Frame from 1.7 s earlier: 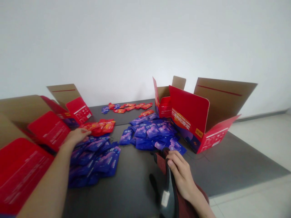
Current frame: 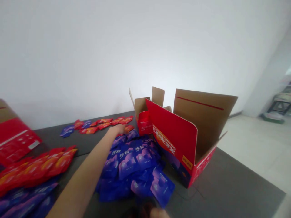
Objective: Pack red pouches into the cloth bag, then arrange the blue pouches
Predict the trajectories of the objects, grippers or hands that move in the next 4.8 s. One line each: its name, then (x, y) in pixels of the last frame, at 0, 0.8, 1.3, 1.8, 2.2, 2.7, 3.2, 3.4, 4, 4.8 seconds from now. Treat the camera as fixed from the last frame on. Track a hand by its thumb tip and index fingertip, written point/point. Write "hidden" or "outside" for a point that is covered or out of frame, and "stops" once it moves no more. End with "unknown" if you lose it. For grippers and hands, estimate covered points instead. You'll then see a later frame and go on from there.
red pouch: (128, 129) (110, 112) outside outside outside outside outside outside outside outside
left hand: (129, 130)/(128, 127) (101, 115)/(108, 113) outside outside outside unknown

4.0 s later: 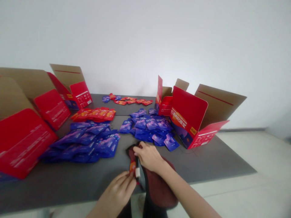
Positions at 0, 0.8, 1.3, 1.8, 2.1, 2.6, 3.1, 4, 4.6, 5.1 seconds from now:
brown and gray cloth: (155, 179) (158, 178) (157, 170) (165, 178) (176, 167) (181, 173) (159, 186) (153, 190) (157, 187) (157, 172)
red pouch: (133, 166) (137, 168) (139, 165) (134, 161) (136, 160) (138, 159) (129, 169) (142, 152) (143, 150) (141, 165)
left hand: (127, 185)/(138, 180) (131, 181)/(140, 183) (135, 178)/(141, 180) (127, 180)/(127, 177) (129, 176)/(137, 162) (127, 163)/(126, 159) (118, 179)/(126, 169) (129, 193)/(138, 193) (134, 191)/(141, 191) (136, 188)/(144, 185)
right hand: (137, 153)/(136, 153) (138, 151)/(138, 151) (139, 146)/(138, 145) (165, 141)/(162, 144) (191, 144)/(186, 143) (192, 145)/(188, 144) (149, 154)/(145, 155) (137, 170)/(136, 170) (140, 164)/(139, 164) (140, 146)/(139, 145)

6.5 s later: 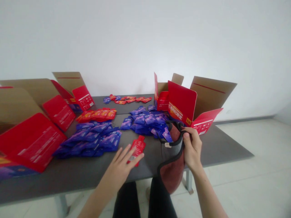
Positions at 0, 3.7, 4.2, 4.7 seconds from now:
brown and gray cloth: (172, 157) hidden hidden (177, 143)
red pouch: (121, 102) (127, 101) (126, 103) (142, 90)
left hand: (131, 165)/(141, 156) (129, 103)/(128, 102) (128, 105)/(127, 103) (130, 100)/(135, 93)

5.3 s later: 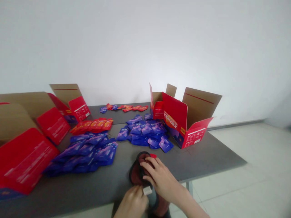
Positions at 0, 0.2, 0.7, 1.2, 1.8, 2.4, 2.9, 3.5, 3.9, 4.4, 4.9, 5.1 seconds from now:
brown and gray cloth: (151, 187) (151, 189) (157, 191) (157, 181) (157, 182) (159, 166) (156, 182) (152, 186) (149, 176) (148, 182) (150, 155) (157, 163)
red pouch: (152, 158) (151, 159) (147, 169) (143, 181) (143, 180) (140, 169) (131, 178) (131, 177) (132, 172) (130, 176) (127, 171) (134, 169)
left hand: (138, 198)/(147, 197) (140, 199)/(146, 199) (139, 199)/(147, 196) (138, 200)/(148, 196) (139, 197)/(148, 195) (134, 179)/(136, 179) (123, 189)/(133, 182) (128, 194)/(137, 192) (130, 192)/(138, 188) (130, 193)/(138, 191) (116, 174)/(119, 177) (120, 181)/(119, 169)
right hand: (145, 176)/(141, 167) (145, 178)/(143, 180) (148, 173)/(147, 175) (142, 152)/(142, 153) (142, 153)/(141, 153) (156, 135)/(154, 136) (145, 157)/(142, 157) (133, 159)/(133, 160) (131, 154)/(129, 155) (131, 163)/(126, 163) (160, 131)/(158, 131) (166, 136)/(164, 136)

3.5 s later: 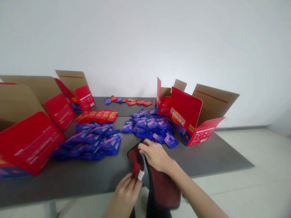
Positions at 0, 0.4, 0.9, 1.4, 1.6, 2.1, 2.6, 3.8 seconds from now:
brown and gray cloth: (158, 178) (154, 169) (153, 174) (160, 148) (166, 157) (201, 165) (192, 165) (174, 150)
red pouch: (136, 168) (138, 163) (136, 167) (134, 162) (140, 161) (142, 157) (111, 113) (93, 113)
left hand: (134, 184)/(142, 182) (136, 183)/(144, 179) (136, 183)/(143, 182) (123, 164)/(126, 167) (126, 171)/(126, 159) (132, 169)/(141, 166) (102, 119)/(105, 115) (93, 119)/(92, 116)
right hand: (140, 151)/(139, 152) (137, 147)/(135, 147) (137, 155)/(132, 155) (172, 125)/(169, 125) (176, 131)/(173, 131) (229, 142)/(224, 138) (215, 148)/(211, 144) (188, 148)/(185, 148)

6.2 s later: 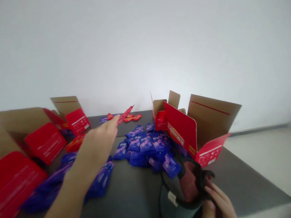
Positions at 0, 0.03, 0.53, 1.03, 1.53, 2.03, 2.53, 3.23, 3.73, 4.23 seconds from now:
brown and gray cloth: (189, 197) (190, 197) outside outside outside outside outside outside outside (144, 216)
red pouch: (125, 116) (126, 121) (138, 192) (138, 183) (137, 176) hidden hidden (135, 207) (140, 181) (136, 197)
left hand: (114, 129)/(119, 118) (113, 138)/(119, 125) outside/(136, 206) outside/(134, 216) outside unknown

